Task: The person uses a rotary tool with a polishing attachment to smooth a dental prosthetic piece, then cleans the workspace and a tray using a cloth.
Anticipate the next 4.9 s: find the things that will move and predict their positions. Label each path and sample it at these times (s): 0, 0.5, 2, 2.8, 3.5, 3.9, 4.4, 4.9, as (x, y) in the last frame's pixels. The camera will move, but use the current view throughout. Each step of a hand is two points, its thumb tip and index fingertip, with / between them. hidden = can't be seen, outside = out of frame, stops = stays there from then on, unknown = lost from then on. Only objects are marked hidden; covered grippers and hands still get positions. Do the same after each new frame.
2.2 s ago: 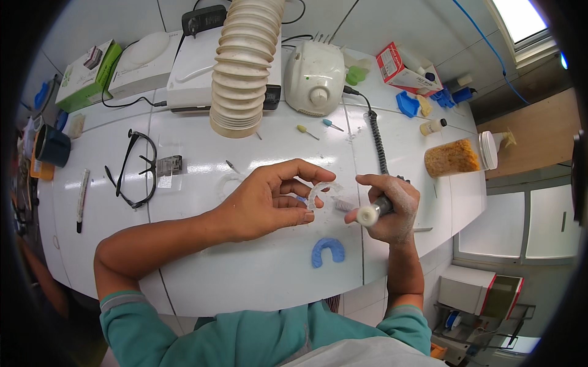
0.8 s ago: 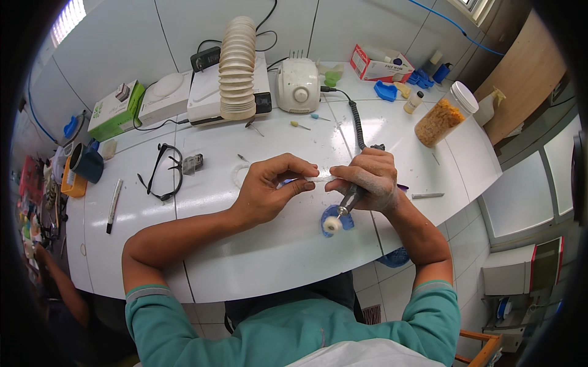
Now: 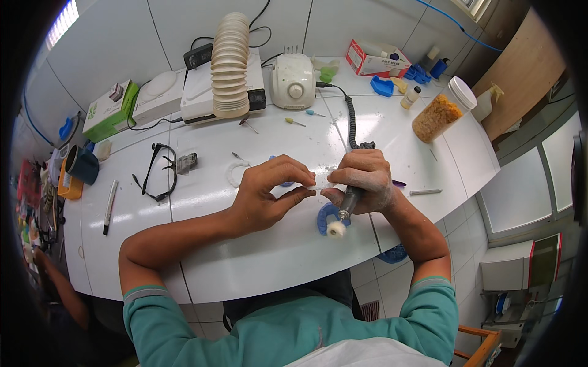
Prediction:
rotary handpiece with polishing wheel: (350, 200) (353, 199) (349, 201) (353, 191) (297, 197) (312, 173) (356, 132) (350, 144)
clear dental tray: (232, 171) (232, 171) (232, 171) hidden hidden (264, 160) (303, 154) (292, 150)
left hand: (308, 194)/(311, 184) (309, 192)/(313, 182) (311, 195)/(310, 178) (290, 174)/(305, 165) (227, 169)/(225, 159) (268, 159)/(273, 150) (307, 153)/(308, 137) (299, 159)/(303, 158)
right hand: (322, 191)/(335, 184) (328, 188)/(333, 180) (325, 188)/(332, 182) (329, 184)/(335, 177) (303, 193)/(293, 184) (299, 179)/(306, 163) (343, 144)/(351, 131) (341, 156)/(348, 140)

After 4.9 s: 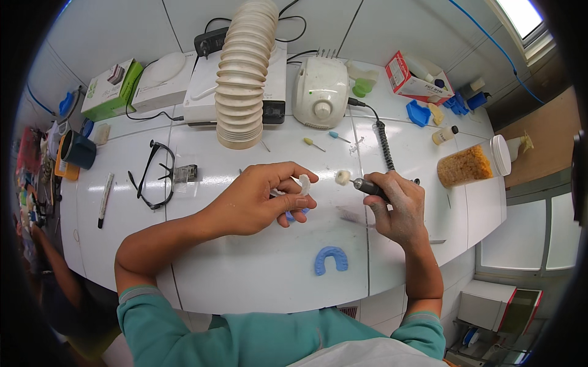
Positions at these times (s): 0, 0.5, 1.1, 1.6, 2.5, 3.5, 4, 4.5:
rotary handpiece with polishing wheel: (369, 187) (362, 191) (357, 196) (352, 200) (355, 199) stops
clear dental tray: (304, 185) (307, 194) (310, 198) (308, 199) (310, 194) stops
left hand: (310, 201)/(315, 194) (299, 208)/(289, 210) (296, 215)/(285, 215) (297, 214)/(286, 214) (302, 209)/(288, 210) (311, 219)/(296, 208) stops
right hand: (357, 198)/(368, 181) (351, 204)/(362, 181) (347, 208)/(355, 184) (344, 213)/(352, 187) stops

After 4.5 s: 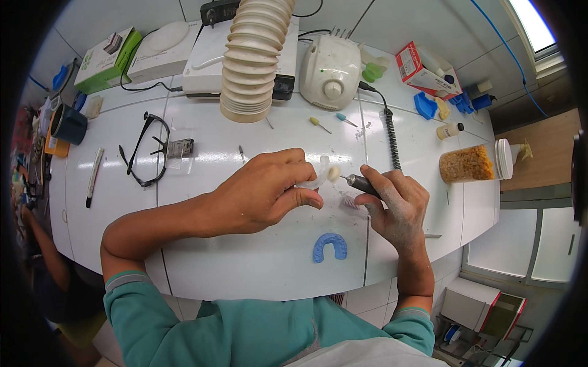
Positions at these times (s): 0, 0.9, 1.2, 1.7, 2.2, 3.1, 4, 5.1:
rotary handpiece with polishing wheel: (364, 185) (366, 183) (366, 185) (364, 188) (376, 181) (377, 181) (365, 184) (356, 192)
left hand: (318, 204)/(303, 190) (317, 206)/(302, 191) (320, 207)/(305, 195) (329, 202)/(312, 213) (330, 203)/(308, 213) (321, 189)/(320, 189) (316, 203)/(296, 188) (311, 202)/(295, 188)
right hand: (349, 200)/(362, 171) (351, 198)/(362, 169) (350, 199)/(364, 170) (349, 201)/(365, 170) (357, 193)/(373, 166) (358, 192)/(376, 165) (352, 196)/(363, 169) (344, 204)/(356, 176)

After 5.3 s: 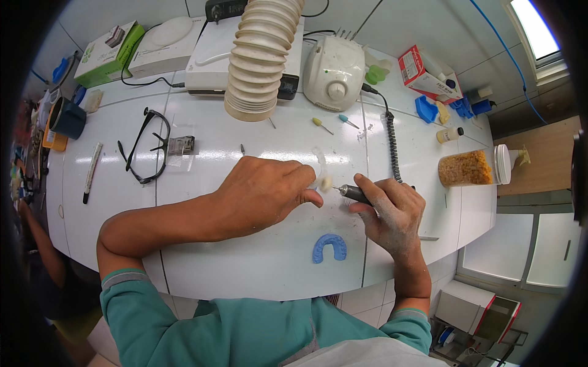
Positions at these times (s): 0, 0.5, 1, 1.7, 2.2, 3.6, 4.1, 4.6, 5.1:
rotary handpiece with polishing wheel: (356, 194) (370, 226) (350, 233) (378, 179) (362, 176) (353, 179) (354, 182) (363, 176) (354, 182)
clear dental tray: (322, 171) (336, 208) (337, 192) (325, 175) (320, 170) (320, 175) (318, 174) stops
left hand: (312, 204)/(296, 189) (325, 236)/(316, 213) (329, 210)/(329, 193) (326, 187)/(324, 165) (323, 188)/(311, 159) (325, 189)/(313, 160) (326, 189)/(311, 158) (324, 185)/(311, 156) (323, 185)/(311, 155)
right hand: (343, 208)/(357, 179) (339, 224)/(346, 191) (342, 207)/(351, 196) (374, 188)/(381, 175) (365, 188)/(370, 169) (354, 191)/(359, 171) (356, 191)/(361, 171) (363, 187)/(370, 166) (358, 190)/(362, 171)

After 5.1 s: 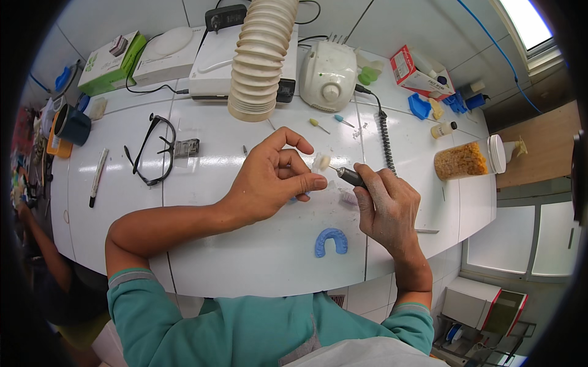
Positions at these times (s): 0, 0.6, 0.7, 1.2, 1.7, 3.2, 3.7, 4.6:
rotary handpiece with polishing wheel: (352, 177) (354, 176) (355, 176) (360, 173) (359, 173) (355, 184) (352, 187) (356, 189)
clear dental tray: (316, 167) (317, 168) (318, 169) (319, 169) (321, 171) (315, 188) stops
left hand: (322, 180)/(309, 153) (323, 179)/(316, 153) (324, 180)/(321, 151) (323, 184)/(324, 149) (322, 190)/(327, 149) (327, 213)/(336, 166) (327, 214)/(335, 167) (323, 218)/(338, 171)
right hand: (356, 185)/(359, 166) (354, 185)/(358, 167) (354, 186)/(358, 168) (361, 182)/(365, 164) (359, 184)/(363, 166) (353, 192)/(356, 173) (350, 195)/(352, 176) (353, 198)/(355, 178)

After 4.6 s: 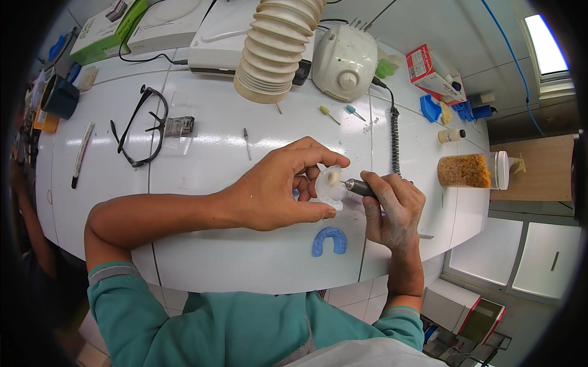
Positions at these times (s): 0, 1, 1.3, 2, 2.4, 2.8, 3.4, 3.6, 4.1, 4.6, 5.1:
rotary handpiece with polishing wheel: (361, 188) (366, 184) (360, 188) (366, 183) (376, 180) (376, 181) (376, 180) (376, 179) (376, 187) (373, 233) (389, 197)
clear dental tray: (321, 188) (321, 186) (321, 187) (320, 186) (320, 185) (320, 185) (320, 182) (319, 182) (319, 172) (322, 192) (331, 191)
left hand: (326, 217)/(346, 167) (327, 218)/(346, 166) (326, 218)/(345, 167) (326, 217)/(347, 167) (323, 216)/(343, 160) (325, 219)/(345, 158) (325, 214)/(345, 157) (326, 215)/(345, 158) (327, 208)/(338, 147) (332, 223)/(331, 172) (318, 206)/(327, 191)
right hand: (357, 196)/(362, 177) (364, 191)/(370, 172) (358, 193)/(364, 175) (364, 189)/(370, 172) (373, 185)/(379, 169) (374, 186)/(379, 170) (374, 185)/(379, 171) (374, 186)/(379, 171) (375, 192)/(377, 175) (342, 214)/(351, 199) (367, 198)/(379, 185)

